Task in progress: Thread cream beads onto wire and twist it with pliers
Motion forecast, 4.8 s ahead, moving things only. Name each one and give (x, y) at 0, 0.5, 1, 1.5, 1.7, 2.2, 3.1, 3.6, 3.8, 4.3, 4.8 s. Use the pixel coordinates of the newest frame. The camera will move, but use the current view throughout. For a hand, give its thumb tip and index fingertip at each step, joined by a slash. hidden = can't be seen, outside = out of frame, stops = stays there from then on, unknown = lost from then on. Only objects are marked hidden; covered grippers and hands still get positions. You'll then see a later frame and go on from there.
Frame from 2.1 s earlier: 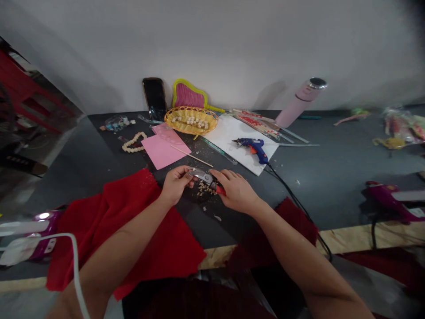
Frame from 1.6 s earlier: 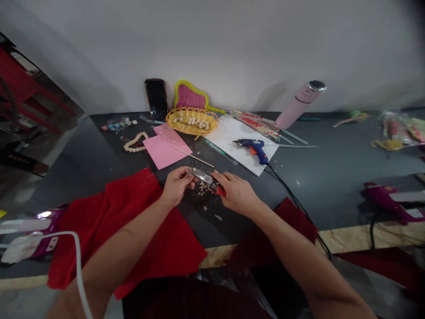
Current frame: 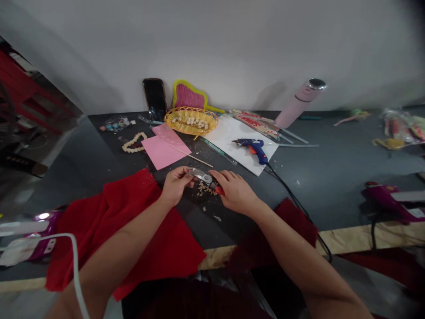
right hand: (221, 190)/(211, 172) (221, 191)/(211, 175) (221, 190)/(212, 171) (218, 188)/(217, 182) (218, 188)/(216, 183) (220, 188)/(215, 183) stops

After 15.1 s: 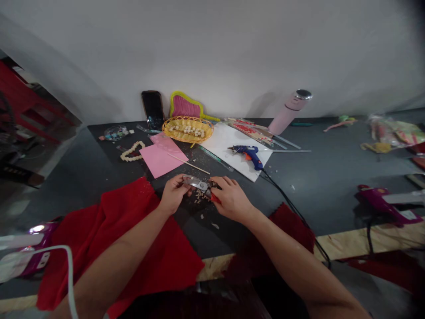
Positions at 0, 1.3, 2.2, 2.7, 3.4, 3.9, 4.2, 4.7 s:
red-handled pliers: (203, 186) (203, 186) (203, 186) (209, 179) (204, 186) stops
left hand: (194, 183)/(193, 184) (193, 183)/(193, 185) (193, 183)/(193, 184) (181, 171)/(180, 165) (191, 181)/(192, 180) (190, 181)/(192, 182) stops
right hand: (215, 198)/(212, 196) (213, 197)/(213, 196) (214, 198)/(213, 197) (219, 191)/(217, 189) (217, 193)/(215, 193) stops

